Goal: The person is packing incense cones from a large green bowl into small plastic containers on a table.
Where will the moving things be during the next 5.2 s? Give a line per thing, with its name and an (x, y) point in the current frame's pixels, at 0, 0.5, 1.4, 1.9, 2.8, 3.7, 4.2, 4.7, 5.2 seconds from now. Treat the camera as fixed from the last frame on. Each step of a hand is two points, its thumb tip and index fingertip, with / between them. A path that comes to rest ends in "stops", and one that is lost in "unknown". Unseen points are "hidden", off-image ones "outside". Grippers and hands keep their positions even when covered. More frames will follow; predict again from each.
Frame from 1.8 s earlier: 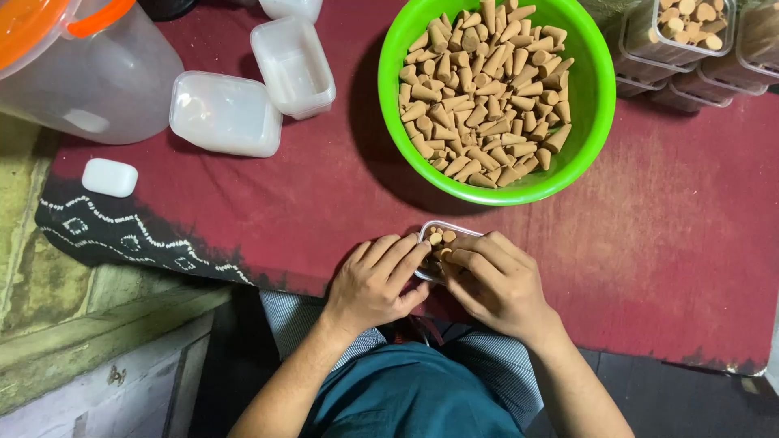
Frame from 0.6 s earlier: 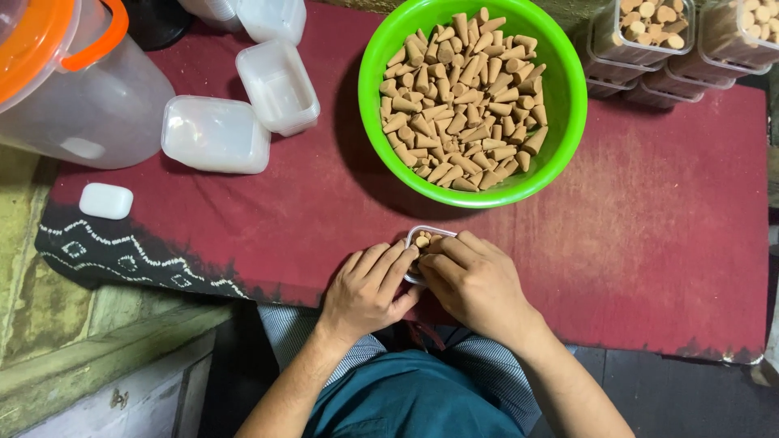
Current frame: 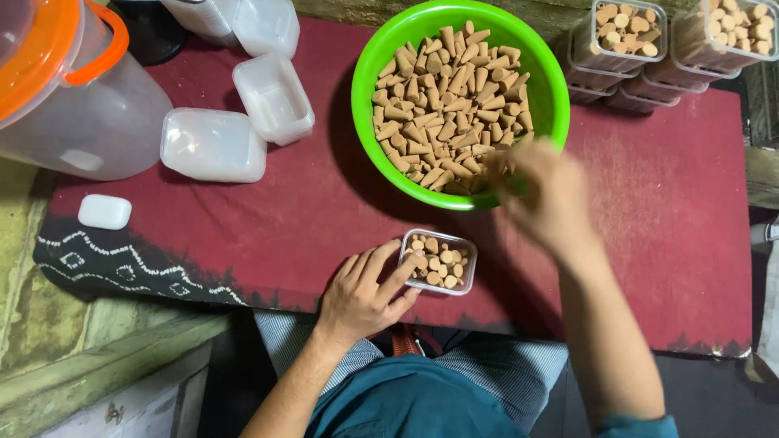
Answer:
tan incense cone: hidden (466, 137) (464, 232) (437, 239) hidden hidden hidden hidden hidden
left hand: (414, 285)/(416, 253) (414, 282)/(411, 246) (460, 284)/(449, 244) (456, 284)/(442, 258) (416, 243)/(417, 230) (412, 241)/(414, 221) (427, 244)/(423, 224) (429, 237)/(426, 218) (427, 254)/(418, 222)
right hand: (496, 180)/(496, 173) (477, 144)/(483, 134) (472, 241)/(472, 233) (452, 234)/(440, 244) (471, 252)/(449, 251) (470, 271)/(447, 257) (458, 275)/(444, 256) (458, 273)/(444, 245) (455, 282)/(445, 254)

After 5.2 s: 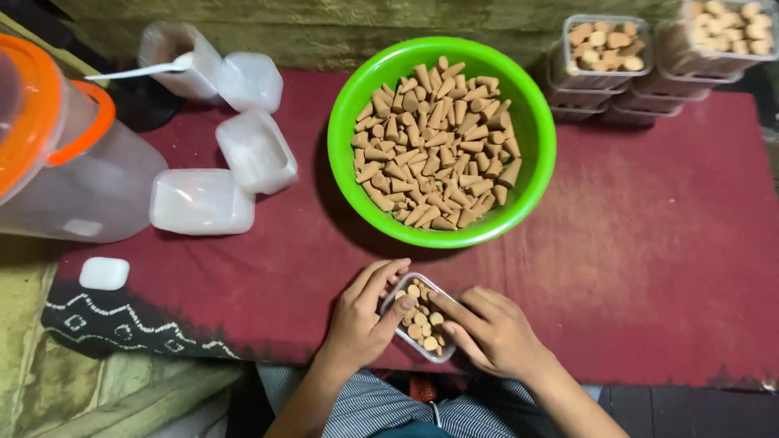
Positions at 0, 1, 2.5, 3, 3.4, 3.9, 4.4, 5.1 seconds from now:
small clear plastic container of incense cones: (421, 316) (398, 320) (394, 307) (402, 311) (399, 306) (399, 297) (398, 298) (404, 307)
tan incense cone: hidden hidden hidden hidden (469, 179) (410, 319) (408, 325) hidden
left hand: (410, 297)/(404, 262) (390, 367)/(395, 320) (400, 349)/(395, 311) (411, 360)/(399, 317) (410, 348)/(398, 312) (402, 330)/(400, 321) (405, 332)/(397, 316) (409, 346)/(409, 323)
right hand: (447, 325)/(434, 294) (515, 139)/(517, 147) (433, 310)/(422, 290) (481, 162)/(510, 154) (463, 189)/(465, 191) (428, 345)/(414, 326) (408, 346)/(414, 327) (434, 337)/(424, 322)

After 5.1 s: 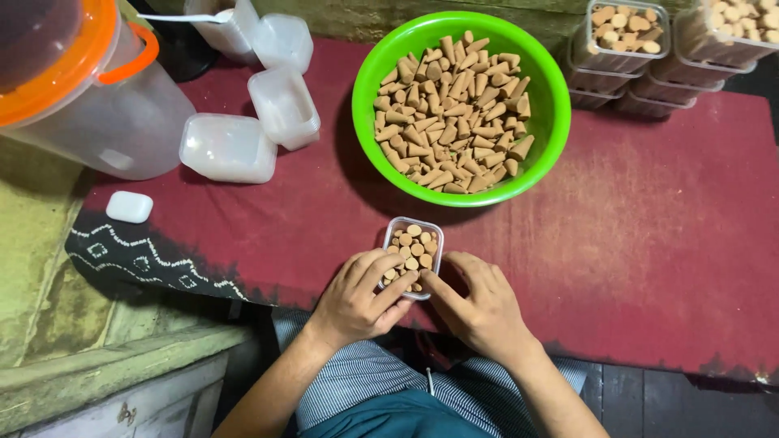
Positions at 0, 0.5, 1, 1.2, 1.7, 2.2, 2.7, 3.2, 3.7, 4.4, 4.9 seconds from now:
tan incense cone: hidden hidden hidden hidden hidden (465, 118) (478, 168) (412, 218) (404, 222) (416, 223) (418, 224)
left hand: (412, 294)/(414, 272) (415, 299)/(414, 273) (410, 297)/(411, 275) (410, 296)/(411, 277) (413, 293)/(404, 260) (408, 292)/(397, 250) (422, 290)/(407, 235) (415, 276)/(410, 236) (413, 276)/(411, 234) (412, 274)/(408, 234) (417, 267)/(402, 219)
right hand: (436, 290)/(429, 274) (440, 285)/(425, 279) (436, 291)/(422, 283) (437, 292)/(422, 283) (427, 326)/(407, 310) (464, 129)/(451, 115) (468, 169)/(471, 168) (418, 225)/(418, 228) (410, 222)/(408, 217) (431, 230)/(419, 233) (449, 238)/(422, 225)

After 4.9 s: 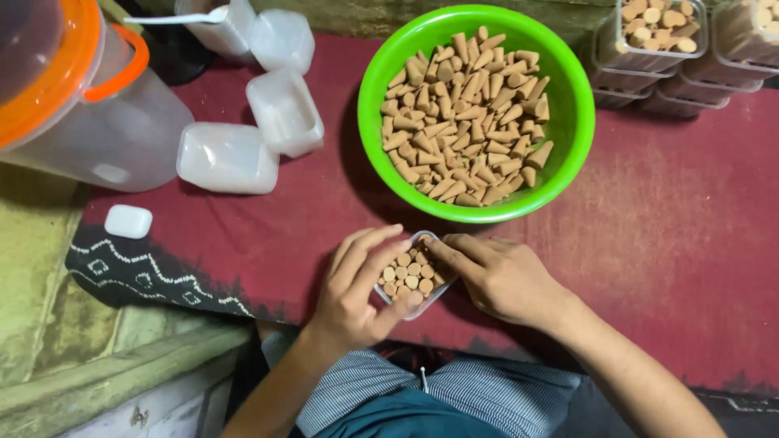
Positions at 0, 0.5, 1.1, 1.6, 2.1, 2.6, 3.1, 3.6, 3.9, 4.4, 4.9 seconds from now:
left hand: (425, 295)/(409, 243) (453, 148)/(462, 135) (468, 132)/(473, 132) (397, 306)/(411, 300) (397, 305)/(402, 303) (399, 314)/(406, 304) (409, 320)/(411, 315) (418, 335)/(416, 323) (401, 321)/(406, 313) (415, 307)/(394, 268) (401, 297)/(407, 270)
right hand: (459, 258)/(430, 244) (496, 245)/(475, 237) (489, 251)/(475, 241) (470, 256)/(460, 245) (473, 250)/(460, 244) (442, 301)/(438, 285) (418, 301)/(427, 299) (421, 299)/(435, 297) (426, 302)/(416, 297) (430, 307)/(413, 301) (437, 308)/(424, 268)

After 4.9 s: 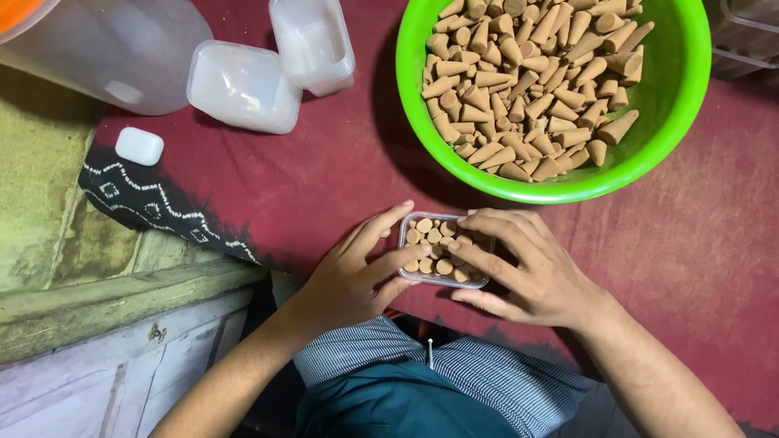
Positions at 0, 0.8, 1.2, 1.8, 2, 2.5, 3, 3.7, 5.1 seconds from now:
small clear plastic container of incense cones: (444, 249) (460, 253) (463, 253) (465, 253) (467, 253) (476, 253) (463, 248) (449, 253) (451, 251)
tan incense cone: hidden hidden hidden hidden hidden hidden (520, 248) (483, 263) (604, 177)
left hand: (417, 274)/(428, 246) (462, 228)/(469, 212) (506, 96)/(495, 84) (494, 51)/(503, 43) (495, 55)/(494, 30) (528, 58)/(544, 43) (504, 246)/(514, 252) (450, 258)/(456, 215) (461, 293)/(472, 232)
right hand: (456, 293)/(449, 247) (458, 301)/(448, 270) (471, 295)/(472, 260) (492, 276)/(494, 249) (494, 275)/(495, 250) (503, 271)/(505, 248) (515, 262)/(528, 240) (492, 274)/(497, 265) (598, 187)/(622, 194)

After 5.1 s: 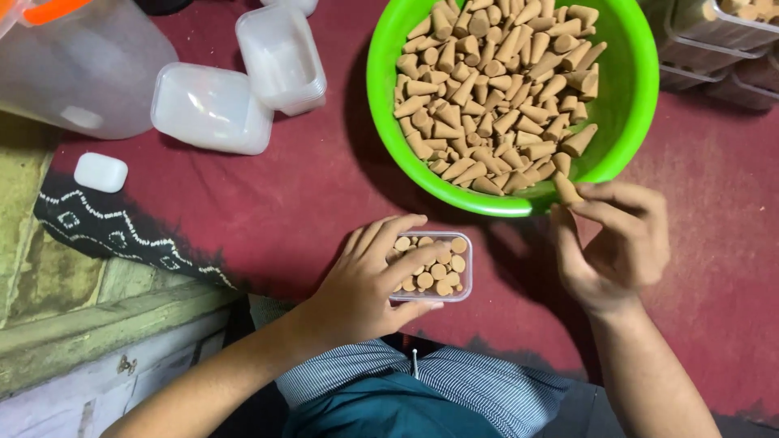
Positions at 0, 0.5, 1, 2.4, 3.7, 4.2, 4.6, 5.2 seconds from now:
small clear plastic container of incense cones: (427, 265) (426, 269) (426, 269) (415, 266) (421, 273) (540, 282) outside outside
tan incense cone: (566, 189) (567, 169) hidden hidden hidden hidden hidden hidden
tan incense cone: hidden hidden (518, 217) (407, 265) hidden hidden hidden hidden
left hand: (440, 306)/(447, 246) (500, 183)/(487, 167) (522, 216)/(532, 204) (402, 292)/(403, 275) (413, 300)/(392, 232) (501, 320)/(479, 240) (455, 236)/(455, 212) (461, 233)/(460, 211)
right hand: (561, 198)/(582, 205) (561, 188)/(562, 183) (522, 240)/(544, 217) (422, 271)/(413, 271) (436, 328)/(437, 271) (571, 339)/(552, 246) outside outside

